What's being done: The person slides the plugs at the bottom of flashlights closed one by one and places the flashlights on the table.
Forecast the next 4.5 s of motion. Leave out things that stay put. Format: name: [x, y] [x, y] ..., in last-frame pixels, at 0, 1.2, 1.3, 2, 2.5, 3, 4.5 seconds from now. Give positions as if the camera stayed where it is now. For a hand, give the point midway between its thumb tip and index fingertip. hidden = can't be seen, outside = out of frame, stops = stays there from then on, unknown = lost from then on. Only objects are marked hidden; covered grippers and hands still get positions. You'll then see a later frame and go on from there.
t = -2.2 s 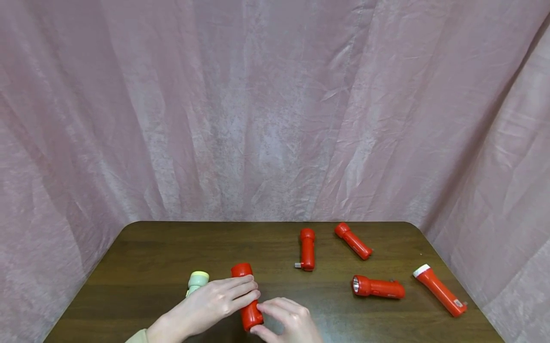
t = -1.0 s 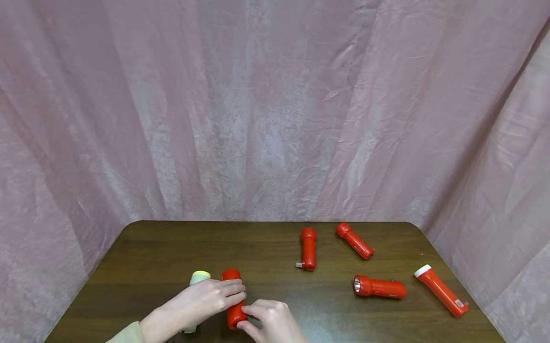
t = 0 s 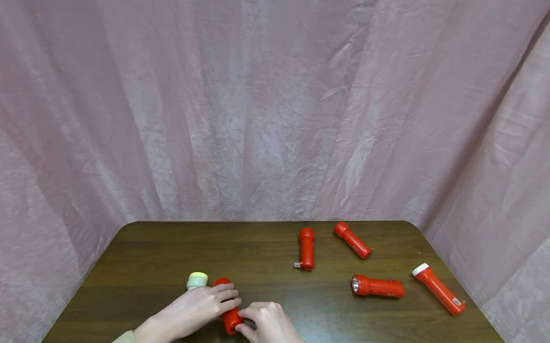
left hand: [229, 302] [225, 303] [225, 303] [222, 303] [222, 302] [219, 300] [254, 284]
right hand: [234, 320] [229, 329] [228, 330] [225, 332] [225, 332] [226, 332] [293, 259]

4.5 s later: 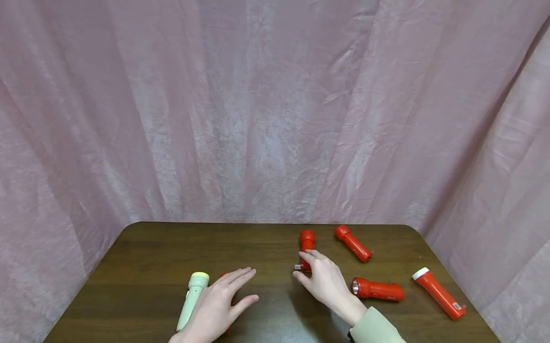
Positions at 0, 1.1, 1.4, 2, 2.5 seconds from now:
left hand: [255, 284] [282, 281] [289, 280] [290, 277] unknown
right hand: [294, 261] [302, 248] [302, 250] [303, 254] unknown

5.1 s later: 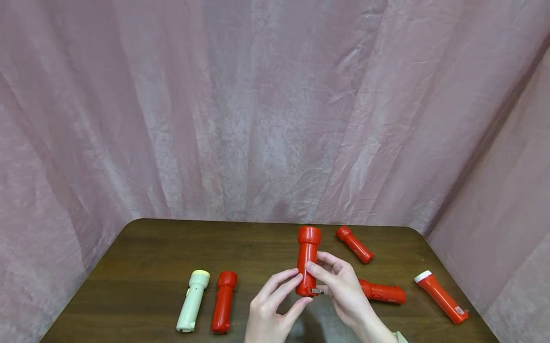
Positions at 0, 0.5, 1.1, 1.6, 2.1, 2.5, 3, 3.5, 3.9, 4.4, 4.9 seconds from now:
red flashlight: [308, 261] [303, 272] [300, 275] [297, 277] [296, 279] stops
left hand: [305, 285] [303, 298] [297, 302] [295, 304] [293, 306] [293, 305] [293, 306] [292, 306] stops
right hand: [304, 259] [300, 267] [296, 272] [293, 274] [290, 275] [290, 275] [289, 275] stops

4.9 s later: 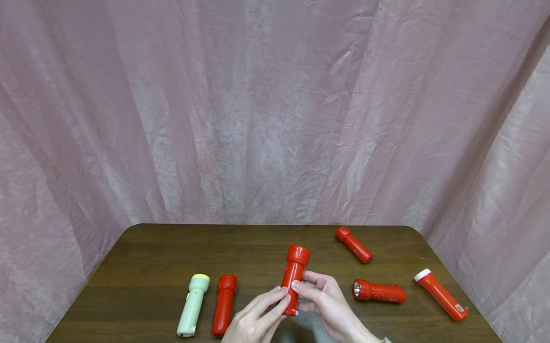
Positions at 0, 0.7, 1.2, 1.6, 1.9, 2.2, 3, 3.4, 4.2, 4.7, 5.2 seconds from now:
red flashlight: [293, 280] [291, 281] [285, 282] [275, 286] [271, 292] [266, 298] [260, 304] stops
left hand: [288, 306] [283, 307] [276, 309] [272, 317] [268, 320] [262, 324] [255, 325] stops
right hand: [287, 278] [285, 281] [280, 281] [275, 282] [271, 288] [264, 296] [258, 301] stops

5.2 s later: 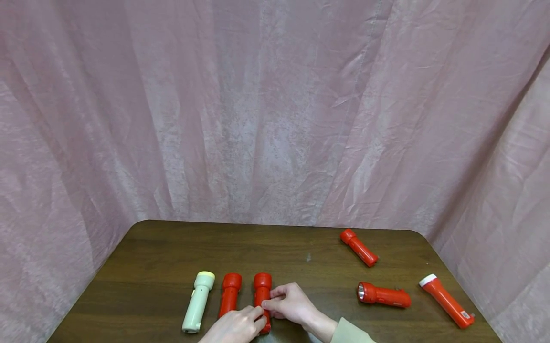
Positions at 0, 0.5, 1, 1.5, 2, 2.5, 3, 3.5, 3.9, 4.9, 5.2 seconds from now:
red flashlight: [384, 295] [384, 295] [384, 295] [384, 295] [384, 295] [384, 295] [384, 295] [384, 295] [382, 294] [373, 285] [366, 282]
left hand: [258, 326] [259, 326] [261, 323] [267, 319] [279, 309] [290, 307] [300, 308] [312, 308] [317, 309] [325, 310] [325, 305]
right hand: [262, 300] [263, 300] [267, 299] [279, 293] [303, 296] [331, 301] [366, 297] [374, 295] [374, 295] [365, 283] [357, 280]

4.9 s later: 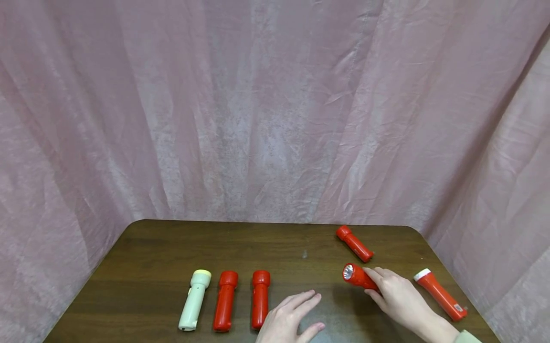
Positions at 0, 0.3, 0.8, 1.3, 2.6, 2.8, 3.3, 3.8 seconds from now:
red flashlight: [367, 280] [359, 277] [354, 266] [348, 257] [334, 271] [330, 275] [324, 284] [321, 288]
left hand: [320, 306] [320, 301] [329, 289] [332, 282] [321, 293] [318, 297] [315, 307] [314, 313]
right hand: [360, 278] [352, 276] [348, 263] [343, 253] [332, 265] [328, 270] [322, 278] [319, 283]

